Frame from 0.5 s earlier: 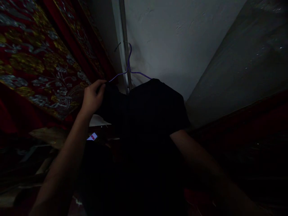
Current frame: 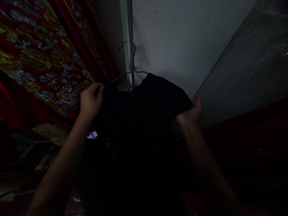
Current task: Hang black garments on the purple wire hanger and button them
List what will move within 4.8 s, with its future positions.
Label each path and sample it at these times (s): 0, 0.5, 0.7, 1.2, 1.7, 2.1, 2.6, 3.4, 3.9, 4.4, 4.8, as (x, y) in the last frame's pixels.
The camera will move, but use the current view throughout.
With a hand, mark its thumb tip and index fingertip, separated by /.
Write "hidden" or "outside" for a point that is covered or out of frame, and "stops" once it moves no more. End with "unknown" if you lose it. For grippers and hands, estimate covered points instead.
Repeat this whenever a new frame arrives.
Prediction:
black short-sleeved garment with tag: (142, 129) (145, 118) (151, 123) (127, 152) (111, 155) (133, 126) (133, 123) (129, 128) (128, 128) (130, 127) (126, 128)
purple wire hanger: (134, 82) (138, 67) (153, 71) (108, 121) (105, 121) (126, 76) (126, 68) (131, 83) stops
left hand: (103, 88)/(106, 88) (106, 78)/(109, 78) (120, 75)/(122, 76) (119, 91)/(126, 101) (123, 111)/(126, 103) (84, 91)/(89, 92) (88, 89)/(90, 89) (120, 129)/(113, 124) (119, 131)/(111, 126) (124, 135)/(118, 129) (116, 133)/(111, 130)

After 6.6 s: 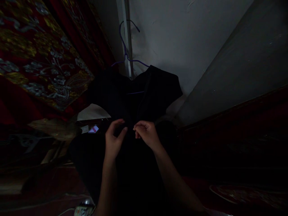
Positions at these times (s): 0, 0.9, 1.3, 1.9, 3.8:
left hand: (125, 128)/(119, 121) (141, 124)/(140, 124) (132, 84)/(131, 72) (85, 74)/(92, 78) unknown
right hand: (135, 128)/(134, 130) (140, 69)/(139, 77) (135, 78)/(137, 86) (133, 110)/(134, 113) (130, 134)/(131, 135)

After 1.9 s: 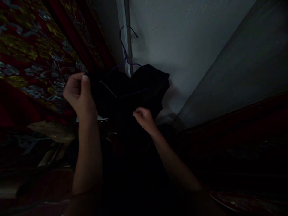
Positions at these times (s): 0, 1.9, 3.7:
black short-sleeved garment with tag: (133, 120) (132, 121) (131, 143)
right hand: (132, 113)/(133, 115) (129, 137)/(130, 138) (153, 102)/(151, 103)

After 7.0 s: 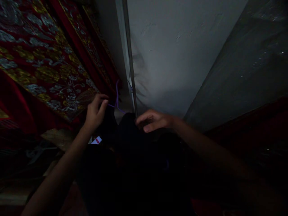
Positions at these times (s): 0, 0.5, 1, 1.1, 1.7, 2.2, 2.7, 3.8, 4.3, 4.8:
black short-sleeved garment with tag: (128, 153) (121, 155) (139, 137) (143, 125) (136, 134) (135, 114) (139, 132) (137, 134) stops
purple wire hanger: (116, 115) (105, 129) (141, 96) (148, 81) (130, 94) (131, 72) (133, 91) (135, 90) stops
left hand: (108, 102)/(110, 101) (115, 100)/(119, 115) (109, 110)/(123, 113) (104, 114)/(122, 115) (122, 128)/(118, 124) (122, 121)/(120, 117) (130, 132)/(125, 125) (130, 152)/(129, 143) unknown
right hand: (144, 133)/(135, 130) (136, 130)/(131, 107) (159, 111)/(163, 90) (163, 101)/(171, 78) (153, 107)/(154, 87) (154, 91)/(157, 69) (158, 107)/(159, 85) (142, 125)/(141, 130) (141, 123)/(140, 127) (140, 127)/(139, 130)

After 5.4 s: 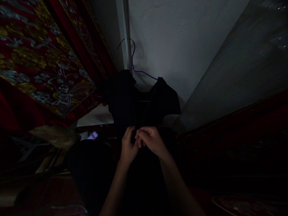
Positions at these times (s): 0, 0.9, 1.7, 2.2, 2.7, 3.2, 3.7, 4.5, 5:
black short-sleeved garment with tag: (137, 129) (143, 125) (143, 129) (147, 129) (138, 126) (140, 127) (138, 128) (136, 155) (125, 153)
left hand: (138, 136)/(136, 131) (140, 113)/(142, 107) (138, 82)/(142, 82) (127, 62)/(126, 63) (95, 74)/(95, 77) (102, 82)/(101, 88) (109, 109)/(111, 108) (133, 125)/(133, 130) (112, 118)/(115, 119)
right hand: (137, 131)/(136, 138) (145, 80)/(144, 89) (141, 81)/(140, 89) (141, 95)/(141, 101) (134, 113)/(136, 117) (132, 121)/(134, 126) (130, 126)/(133, 131) (136, 128)/(136, 133) (135, 137)/(137, 141)

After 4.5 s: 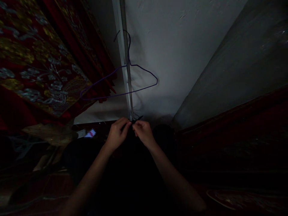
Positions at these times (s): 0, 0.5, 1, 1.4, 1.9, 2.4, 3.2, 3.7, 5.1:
black short-sleeved garment with tag: (133, 153) (122, 151) (128, 150) (136, 148) (130, 130) (132, 134) (130, 140) (133, 136) hidden
left hand: (130, 123)/(130, 128) (108, 116)/(111, 117) (125, 128)/(127, 115) (124, 125)/(123, 136) (114, 118)/(118, 122) (130, 126)/(120, 121) (98, 126)/(97, 126) (93, 104)/(90, 106) unknown
right hand: (133, 126)/(134, 130) (132, 135)/(134, 139) (128, 114)/(121, 123) (131, 125)/(127, 120) (132, 85)/(130, 91) (122, 102)/(127, 105) (153, 91)/(159, 98) (154, 91)/(161, 100) unknown

